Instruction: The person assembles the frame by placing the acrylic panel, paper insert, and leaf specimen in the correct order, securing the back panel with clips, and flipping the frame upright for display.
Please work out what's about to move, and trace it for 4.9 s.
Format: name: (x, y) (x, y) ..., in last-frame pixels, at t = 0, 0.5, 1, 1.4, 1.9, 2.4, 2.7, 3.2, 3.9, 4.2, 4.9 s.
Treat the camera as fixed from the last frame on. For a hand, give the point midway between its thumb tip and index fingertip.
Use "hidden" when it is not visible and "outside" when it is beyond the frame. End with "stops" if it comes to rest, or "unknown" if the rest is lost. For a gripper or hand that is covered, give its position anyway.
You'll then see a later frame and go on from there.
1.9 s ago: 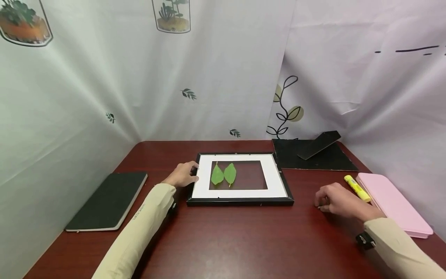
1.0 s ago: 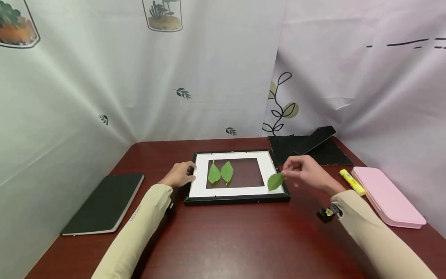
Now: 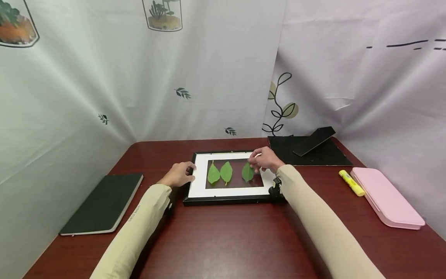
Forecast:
black back panel with stand: (309, 151) (309, 151) (309, 151) (309, 151) (309, 151) (309, 151) (309, 151) (309, 151) (308, 151) (307, 148) (290, 148)
left hand: (190, 175) (190, 175) (190, 175) (190, 174) (191, 173) (191, 173) (191, 173) (191, 173) (192, 173) (191, 173) (199, 160)
right hand: (246, 163) (249, 169) (244, 177) (241, 175) (250, 169) (276, 162) (286, 160) (302, 153) (303, 147) (305, 141) (287, 138)

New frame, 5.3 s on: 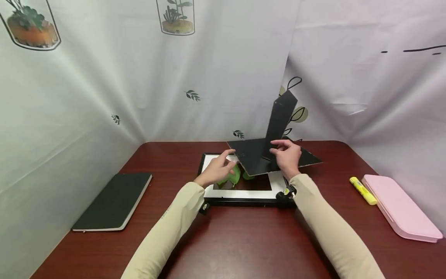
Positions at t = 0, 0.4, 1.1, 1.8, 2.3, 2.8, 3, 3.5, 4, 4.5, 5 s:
black back panel with stand: (272, 155) (256, 154) (248, 159) (245, 164) (245, 171) (246, 172) (245, 173) (244, 173) (242, 173) stops
left hand: (233, 156) (228, 156) (211, 162) (203, 167) (203, 176) (203, 181) (203, 182) (196, 181) stops
right hand: (270, 145) (254, 145) (281, 136) (275, 153) (273, 158) (274, 160) (274, 161) (272, 158) (270, 160) (266, 165) (264, 167)

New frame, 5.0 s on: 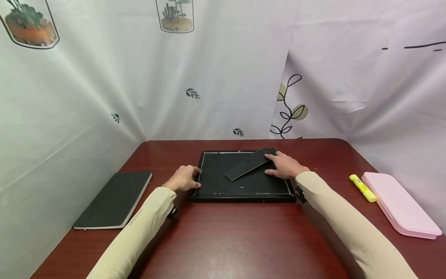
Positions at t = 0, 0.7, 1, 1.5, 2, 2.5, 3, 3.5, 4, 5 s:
left hand: (196, 180) (201, 180) (207, 181) (212, 185) (213, 184) (214, 184) (210, 179) (202, 168) stops

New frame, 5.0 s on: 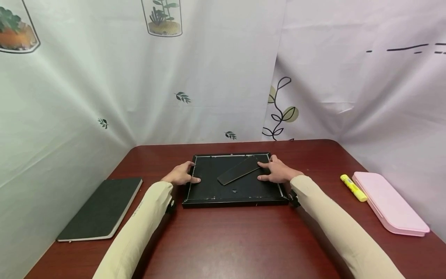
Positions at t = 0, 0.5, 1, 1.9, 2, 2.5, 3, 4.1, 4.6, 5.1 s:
left hand: (192, 173) (193, 172) (193, 173) (189, 166) (189, 163) (189, 164) (193, 159) (189, 163) stops
right hand: (256, 171) (256, 171) (256, 171) (257, 171) (256, 170) (258, 170) (257, 170) (271, 160) (273, 168) (272, 168)

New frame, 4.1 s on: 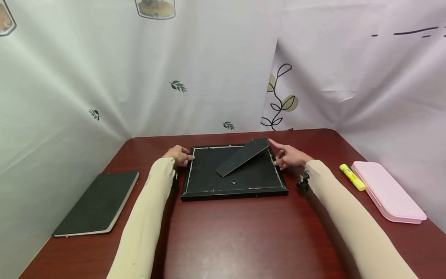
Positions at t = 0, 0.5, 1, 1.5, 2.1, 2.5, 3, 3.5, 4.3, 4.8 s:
left hand: (186, 156) (186, 156) (187, 156) (186, 156) (186, 157) (186, 158) (197, 150) (198, 150) (197, 153) (200, 154)
right hand: (270, 152) (273, 160) (272, 160) (271, 161) (259, 144) (252, 151) (245, 149) stops

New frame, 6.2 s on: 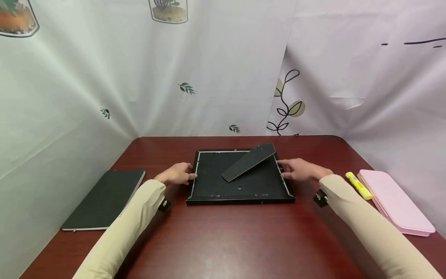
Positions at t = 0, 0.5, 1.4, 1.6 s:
black picture frame with white mat: (240, 200) (238, 196) (207, 149) (209, 141)
black back panel with stand: (239, 174) (239, 170) (215, 143) (216, 140)
left hand: (191, 175) (193, 170) (186, 98) (203, 85)
right hand: (277, 169) (271, 170) (242, 153) (226, 142)

